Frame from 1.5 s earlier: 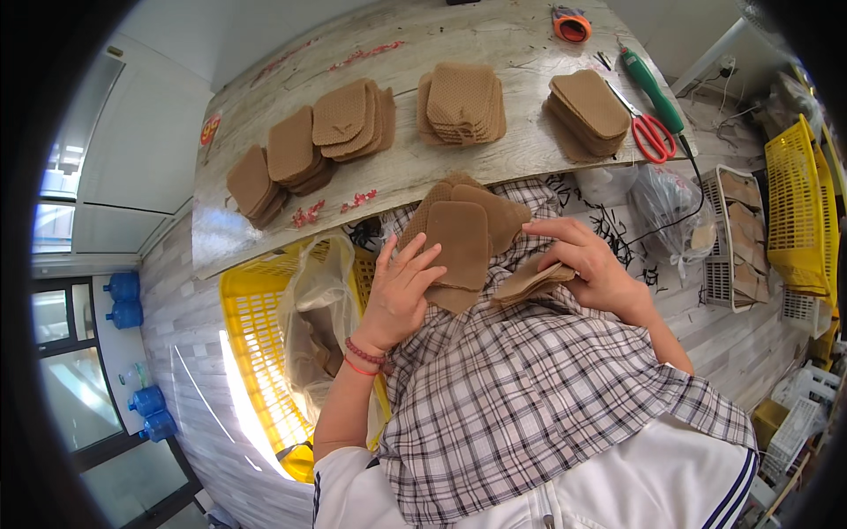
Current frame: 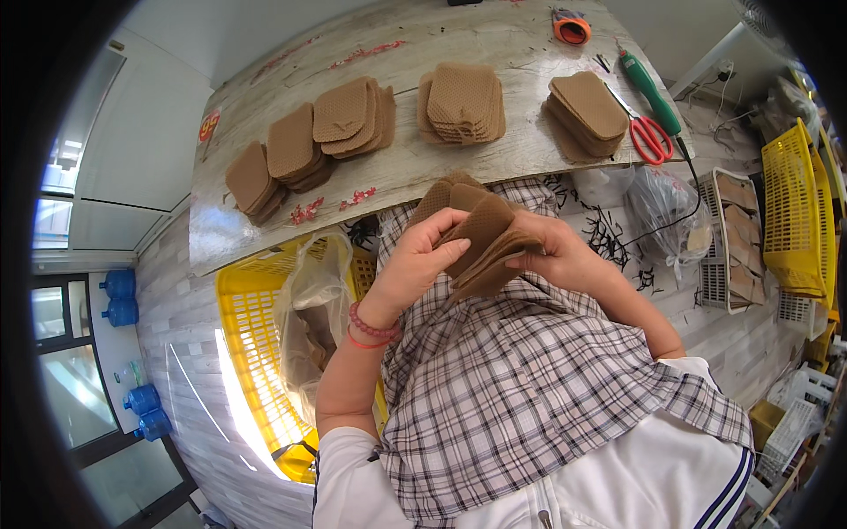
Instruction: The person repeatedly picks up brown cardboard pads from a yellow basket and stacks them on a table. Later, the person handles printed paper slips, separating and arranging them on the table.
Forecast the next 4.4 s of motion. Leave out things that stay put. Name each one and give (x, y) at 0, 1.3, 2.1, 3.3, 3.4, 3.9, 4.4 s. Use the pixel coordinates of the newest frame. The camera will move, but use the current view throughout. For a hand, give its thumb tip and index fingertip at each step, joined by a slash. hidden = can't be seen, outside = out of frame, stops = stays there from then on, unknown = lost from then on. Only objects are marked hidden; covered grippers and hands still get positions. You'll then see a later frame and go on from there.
stack of brown pads: (500, 261) (554, 266) (532, 232) (444, 259) (443, 261) (512, 227) (504, 224)
bunch of brown pads: (450, 198) (450, 198) (461, 212) (421, 199) (420, 199) (359, 231) (360, 255)
left hand: (465, 244)/(481, 222) (450, 252)/(459, 226) (446, 224)/(426, 201) (394, 233)/(426, 213) (391, 222)/(427, 206) (349, 249)/(342, 225) (353, 263)/(346, 250)
right hand: (514, 262)/(507, 245) (573, 266)/(535, 239) (550, 230)/(538, 212) (460, 255)/(461, 237) (461, 257)/(464, 240) (527, 212)/(515, 185) (522, 215)/(509, 193)

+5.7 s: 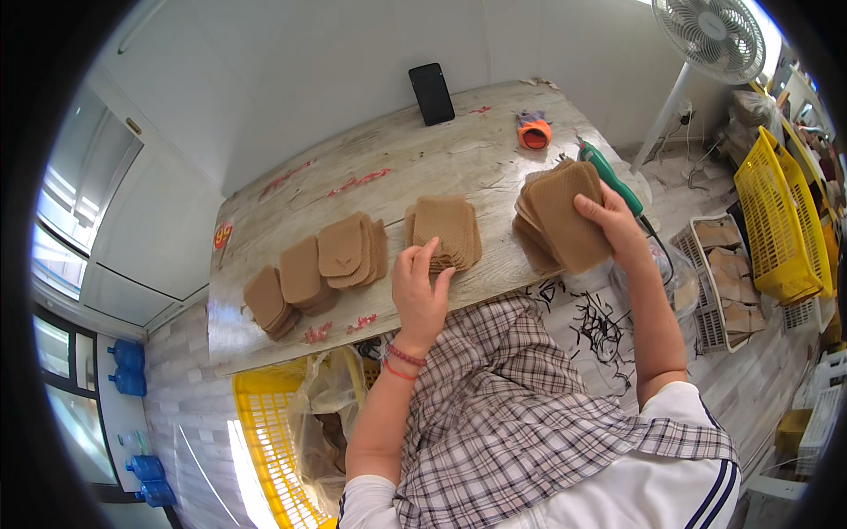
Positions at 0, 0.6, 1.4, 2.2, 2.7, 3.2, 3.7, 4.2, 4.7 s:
stack of brown pads: (569, 216) (507, 208) (473, 215) stops
left hand: (455, 273)/(434, 241) (438, 274)/(438, 269) (462, 417)/(464, 409) (454, 426)/(461, 411) (457, 424)/(464, 411) (459, 418)/(464, 406) (458, 420)/(464, 408) (457, 422)/(463, 410) (451, 427)/(459, 414)
right hand: (577, 197)/(566, 180) (507, 198)/(528, 190) outside outside outside outside outside outside outside

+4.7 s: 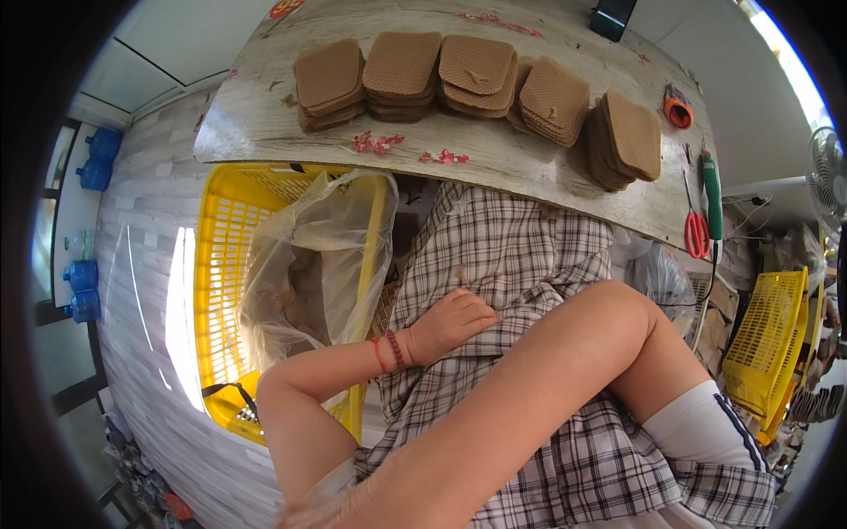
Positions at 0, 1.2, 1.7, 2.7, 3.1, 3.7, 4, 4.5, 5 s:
small stack of brown mesh pads: hidden hidden hidden (345, 278) (347, 280) (299, 272) (464, 187) (519, 217) (529, 230)
clear plastic bag of pads: (318, 267) (318, 267) (317, 277) (313, 299) (311, 292) (321, 277) stops
left hand: (481, 330)/(499, 319) (479, 325)/(495, 312) (306, 302)/(302, 295) (359, 303)/(340, 300) (367, 307)/(355, 302) (300, 301)/(296, 283) (448, 242)/(451, 195) (496, 207)/(499, 175) (537, 200)/(546, 183)
right hand: outside outside (357, 253)/(397, 223) (411, 262)/(397, 252) (409, 260)/(396, 252) (393, 234)/(394, 216) (507, 146)/(497, 129) (570, 264)/(568, 252) (544, 224)/(551, 204)

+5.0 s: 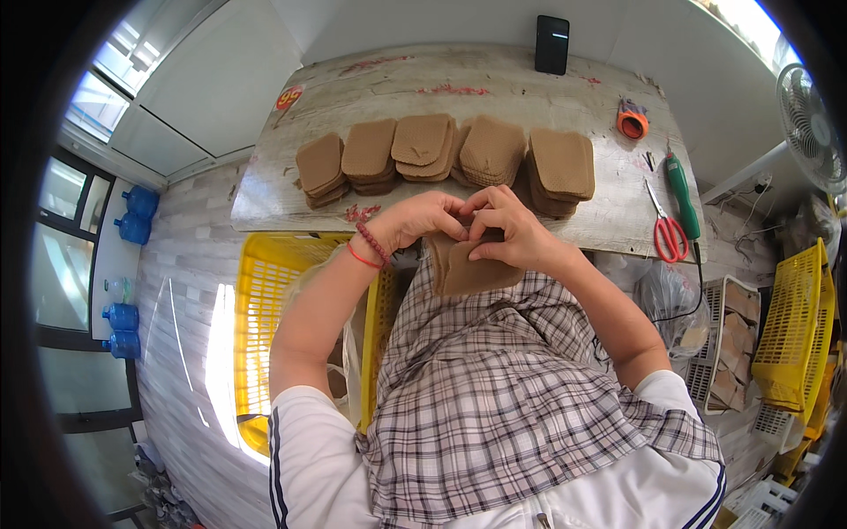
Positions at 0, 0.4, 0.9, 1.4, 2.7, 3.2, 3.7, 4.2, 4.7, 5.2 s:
small stack of brown mesh pads: (472, 264) (472, 239) (457, 229) (460, 269) (457, 279) (459, 273) (535, 216) (553, 164) (558, 165) (553, 170)
left hand: (468, 239)/(480, 224) (466, 182)/(468, 184) (440, 237)/(447, 220) (456, 280)/(427, 229) (448, 258)/(437, 241) (459, 272)/(439, 240) (521, 220)/(501, 184) (544, 161)/(520, 135) (553, 163)/(529, 138) (541, 161)/(524, 145)
right hand: (477, 257)/(477, 240) (476, 227)/(490, 200) (464, 273)/(472, 240) (456, 282)/(466, 232) (459, 257)/(471, 230) (469, 246)/(481, 219) (564, 210)/(589, 177) (577, 151)/(595, 136) (581, 155)/(591, 147) (581, 162)/(588, 154)

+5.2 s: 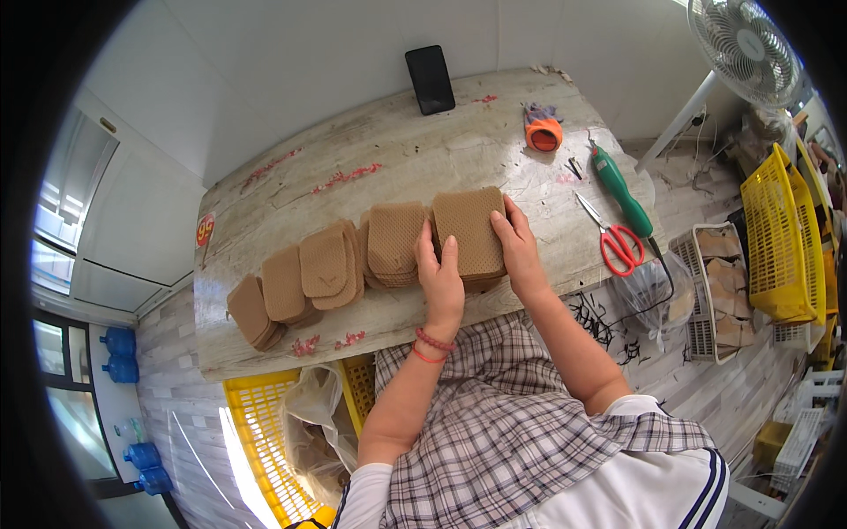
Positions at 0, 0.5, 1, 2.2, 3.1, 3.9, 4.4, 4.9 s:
small stack of brown mesh pads: (470, 231) (466, 249) (469, 249) (466, 251) (463, 254) (466, 252) (482, 258) (504, 246)
left hand: (451, 238)/(430, 220) (455, 260)/(433, 236) (457, 282)/(433, 251) (452, 273)/(434, 250) (443, 276)/(428, 251) (438, 265)/(437, 259) (449, 274)/(447, 264) (246, 318)/(237, 322)
right hand: (496, 215)/(503, 196) (479, 238)/(494, 211) (482, 259)/(502, 218) (483, 259)/(501, 227) (491, 260)/(496, 244) (497, 256)/(505, 233) (509, 253)/(511, 248) (530, 241)/(526, 240)

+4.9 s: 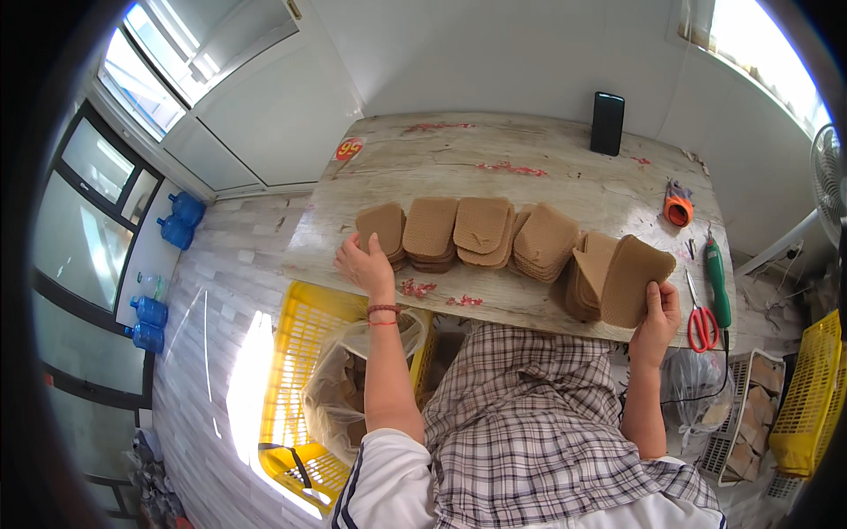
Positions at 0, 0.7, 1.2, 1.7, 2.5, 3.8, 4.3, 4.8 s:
small stack of brown mesh pads: (634, 280) (650, 266) (542, 294) (544, 297) (561, 278) (556, 289) (553, 293) (553, 317)
single brown mesh pad: (380, 226) (353, 227) (496, 234) hidden hidden hidden hidden hidden
left hand: (373, 236)/(361, 236) (352, 236)/(347, 241) (479, 281)/(482, 263) (500, 308)/(504, 269) (511, 291)/(540, 270) (533, 311)/(533, 276) (533, 312)/(535, 278) (525, 295)/(538, 284)
right hand: (654, 285)/(651, 284) (673, 276)/(669, 275) (581, 290)/(578, 293) (586, 304)/(583, 298) (598, 279)/(592, 281) (587, 300)/(594, 300) (592, 289)/(585, 275) (586, 292)/(574, 296)

